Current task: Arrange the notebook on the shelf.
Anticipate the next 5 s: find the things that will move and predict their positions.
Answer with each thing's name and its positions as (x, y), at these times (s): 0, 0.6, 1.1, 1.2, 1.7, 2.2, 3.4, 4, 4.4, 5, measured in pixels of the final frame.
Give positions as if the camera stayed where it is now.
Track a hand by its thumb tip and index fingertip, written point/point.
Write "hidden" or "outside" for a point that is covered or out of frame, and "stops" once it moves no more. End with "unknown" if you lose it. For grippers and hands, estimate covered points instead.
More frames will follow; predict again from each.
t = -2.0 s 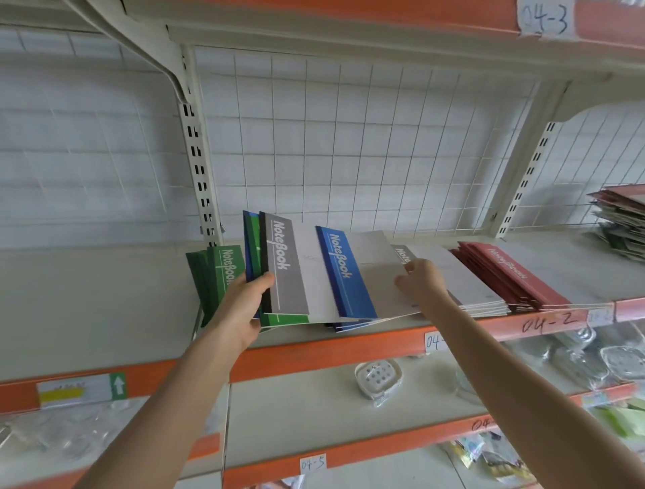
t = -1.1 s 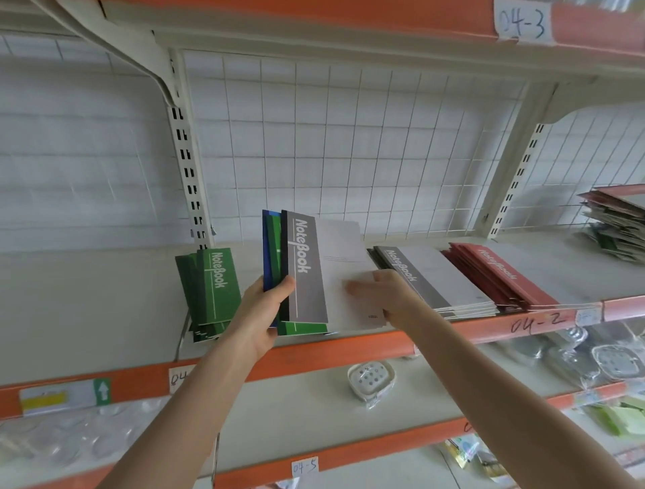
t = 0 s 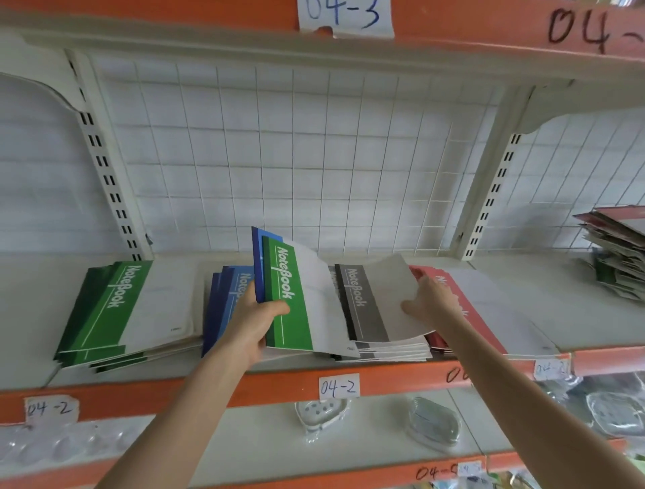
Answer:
green and white notebook: (307, 295) (274, 288) (207, 292) (196, 293) (135, 307) (146, 307) hidden hidden hidden hidden
blue and white notebook: (259, 257) (209, 234) (163, 227) (153, 229) (208, 298) (261, 316) (277, 313) hidden hidden hidden
left hand: (289, 307)/(285, 282) (247, 303)/(243, 272) (173, 310)/(163, 274) (160, 310)/(151, 276) (107, 315)/(82, 272) (139, 313)/(136, 284) (490, 322)/(472, 298) (623, 286)/(620, 260) (643, 257)/(629, 238) (632, 238)/(624, 244)
right hand: (405, 301)/(415, 302) (304, 284)/(300, 295) (248, 292)/(239, 292) (238, 293)/(231, 295) (257, 293)/(249, 292) (295, 322)/(301, 318) (543, 340)/(545, 328) outside outside outside

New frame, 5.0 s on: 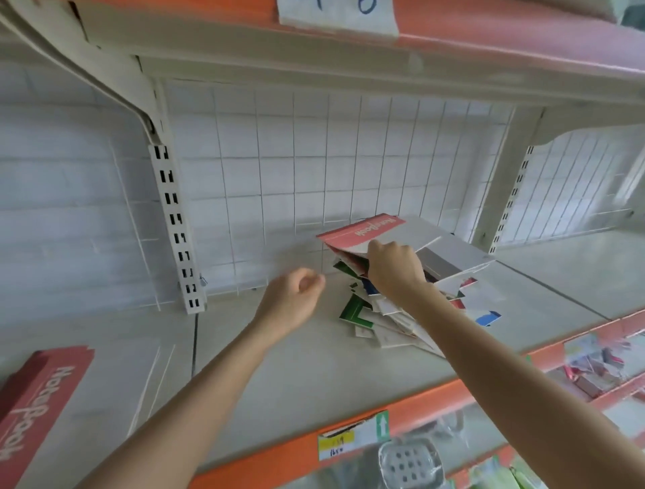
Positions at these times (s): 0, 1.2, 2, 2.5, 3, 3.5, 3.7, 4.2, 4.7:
red and white notebook: (381, 235) (334, 293) (328, 338) (305, 347) (312, 350) (307, 355) (289, 363) (288, 373) (293, 368)
grey and white notebook: (451, 257) (432, 244) (325, 281) (303, 293) (315, 300) (240, 288) (229, 287) (233, 286) (233, 295)
blue and white notebook: hidden (438, 269) (438, 269) (418, 250) (419, 256) (330, 316) (326, 330) (331, 335) (331, 336)
green and white notebook: hidden (371, 261) (371, 261) (371, 261) (371, 261) (371, 261) (371, 261) (414, 244) (413, 243)
left hand: (320, 272)/(324, 279) (324, 298)/(325, 291) (333, 297)/(343, 301) (311, 305)/(313, 300) (320, 311)/(323, 306) (320, 313)/(319, 312) (306, 321)/(303, 319) stops
right hand: (369, 255)/(375, 253) (434, 268)/(425, 261) (350, 329)/(328, 314) (384, 291)/(382, 263) (406, 294)/(388, 267) (346, 364)/(323, 331) (387, 302)/(376, 279) (407, 272)/(408, 260) (436, 268)/(429, 263)

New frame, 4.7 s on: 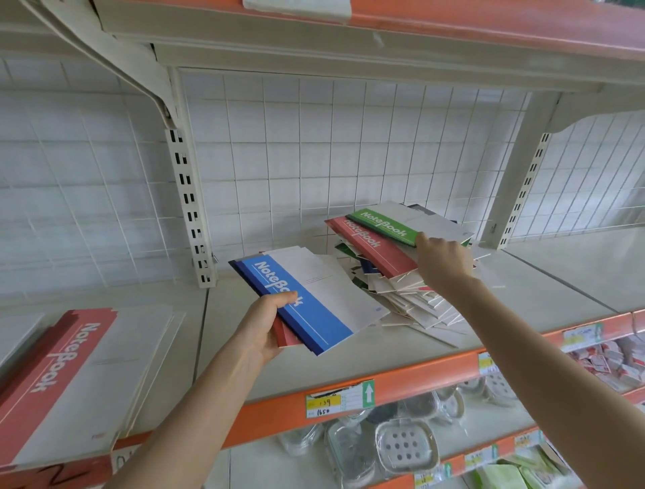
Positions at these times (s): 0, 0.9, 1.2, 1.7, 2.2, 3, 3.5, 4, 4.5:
red and white notebook: (286, 335) (267, 351) (262, 354) (261, 353) (138, 420) outside outside outside outside
blue and white notebook: (310, 295) (306, 353) (299, 356) (281, 361) outside hidden outside outside hidden
green and white notebook: (408, 225) (279, 298) (272, 300) (234, 308) (129, 368) outside outside outside outside
red and white notebook: (378, 249) (378, 249) (385, 235) (272, 290) (174, 353) (73, 400) (104, 367) stops
left hand: (301, 295)/(301, 290) (281, 309)/(282, 307) (275, 311)/(277, 308) (273, 300)/(276, 302) (178, 342)/(188, 343) outside outside outside outside
right hand: (431, 250)/(426, 246) (353, 266)/(348, 266) (378, 263)/(371, 250) (280, 336)/(273, 325) (259, 346)/(255, 352) (135, 411)/(164, 375) (82, 363)/(112, 340) outside outside

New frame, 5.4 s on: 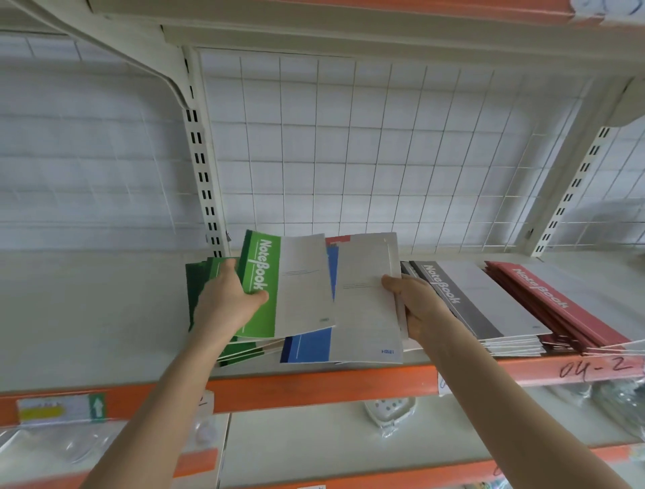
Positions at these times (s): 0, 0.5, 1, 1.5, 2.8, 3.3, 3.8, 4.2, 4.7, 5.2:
red and white notebook: (345, 239) (383, 223) (445, 213) hidden (457, 216) (491, 220) (563, 295) (571, 300) (566, 299) (566, 299)
grey and white notebook: hidden hidden hidden hidden (463, 270) (498, 281) (471, 302) (480, 302) stops
blue and white notebook: (358, 308) (383, 287) (408, 287) (425, 279) (356, 299) (344, 304) (344, 304) (344, 304) (344, 304) hidden
green and white notebook: (287, 284) (263, 296) (263, 296) (263, 296) (263, 296) (263, 296) (263, 296) (263, 296) hidden hidden
left hand: (265, 291)/(244, 268) (267, 285)/(249, 262) (400, 302)/(371, 284) (424, 295)/(400, 279) (356, 299)/(333, 292) (501, 298)/(467, 281) (464, 303)/(444, 304) (517, 305)/(485, 280) (634, 303)/(598, 282) outside
right hand: (377, 280)/(371, 278) (416, 267)/(410, 266) (456, 269)/(445, 267) (477, 262)/(459, 271) (506, 260)/(499, 263) (545, 274)/(534, 274) (602, 291)/(601, 293) (618, 295)/(607, 300) (630, 301)/(626, 289) outside

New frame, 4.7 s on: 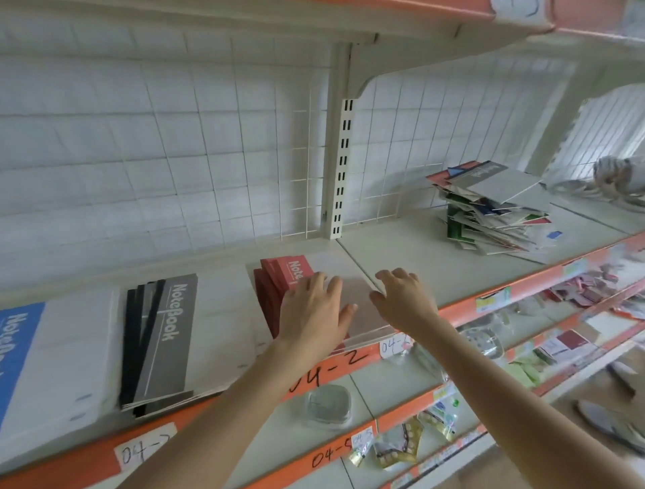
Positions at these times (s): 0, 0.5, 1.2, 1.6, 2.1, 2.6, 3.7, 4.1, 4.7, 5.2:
grey and white notebook: (494, 180) (494, 180) (479, 183) (467, 186) (456, 219) (446, 228) (428, 223) (434, 233) (399, 220) (383, 219)
blue and white notebook: (456, 171) (456, 171) (456, 171) (456, 171) (456, 171) (481, 186) (487, 187) (470, 191) (433, 239) (422, 230)
green and white notebook: hidden hidden hidden hidden hidden hidden (584, 180) (584, 180) (584, 180) (534, 185)
left hand: (354, 296)/(337, 275) (450, 281)/(428, 264) (502, 233)/(486, 224) (498, 207)/(484, 215) (483, 214)/(489, 217) (470, 228)/(473, 227) (463, 223)/(457, 220) (447, 220)/(459, 226) (451, 238)/(447, 244) (445, 233)/(449, 233)
right hand: (372, 286)/(377, 272) (455, 280)/(461, 264) (496, 201)/(494, 198) (523, 198)/(514, 196) (541, 223)/(528, 226) (514, 191)/(507, 182) (518, 197)/(511, 192) (527, 198)/(523, 198) (514, 211)/(499, 210) (497, 196)/(494, 195)

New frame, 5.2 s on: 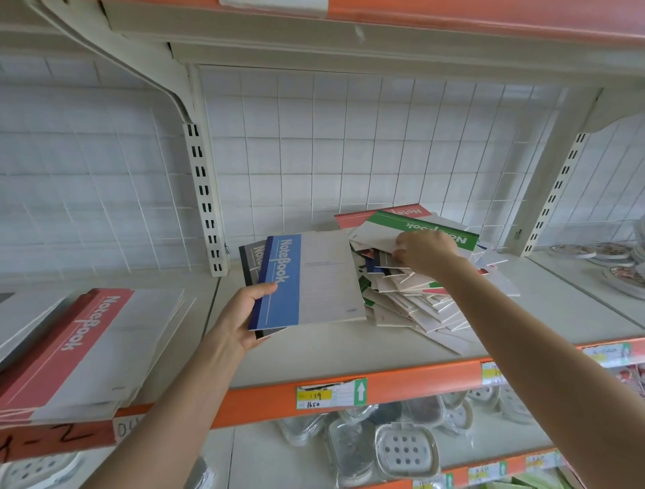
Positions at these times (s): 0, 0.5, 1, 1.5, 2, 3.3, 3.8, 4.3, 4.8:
grey and white notebook: (252, 260) (267, 262) (271, 260) (238, 260) (220, 264) outside outside outside outside
blue and white notebook: (307, 279) (316, 285) (290, 262) (277, 322) (275, 322) (110, 412) outside outside outside
green and white notebook: (413, 237) (363, 246) (318, 285) (289, 272) (281, 272) outside outside outside outside
red and white notebook: (363, 218) (363, 218) (363, 218) (363, 218) (391, 227) (146, 319) (83, 345) outside outside
left hand: (281, 287)/(287, 288) (288, 287)/(292, 291) (283, 272)/(290, 283) (261, 292)/(267, 292) (261, 288)/(267, 287) (66, 368)/(71, 360) outside outside outside
right hand: (397, 248)/(403, 246) (406, 260)/(384, 252) (378, 275)/(360, 283) (359, 242)/(361, 228) (369, 238)/(368, 236) (194, 318)/(194, 319) (156, 338)/(178, 323) (69, 344)/(94, 323) outside

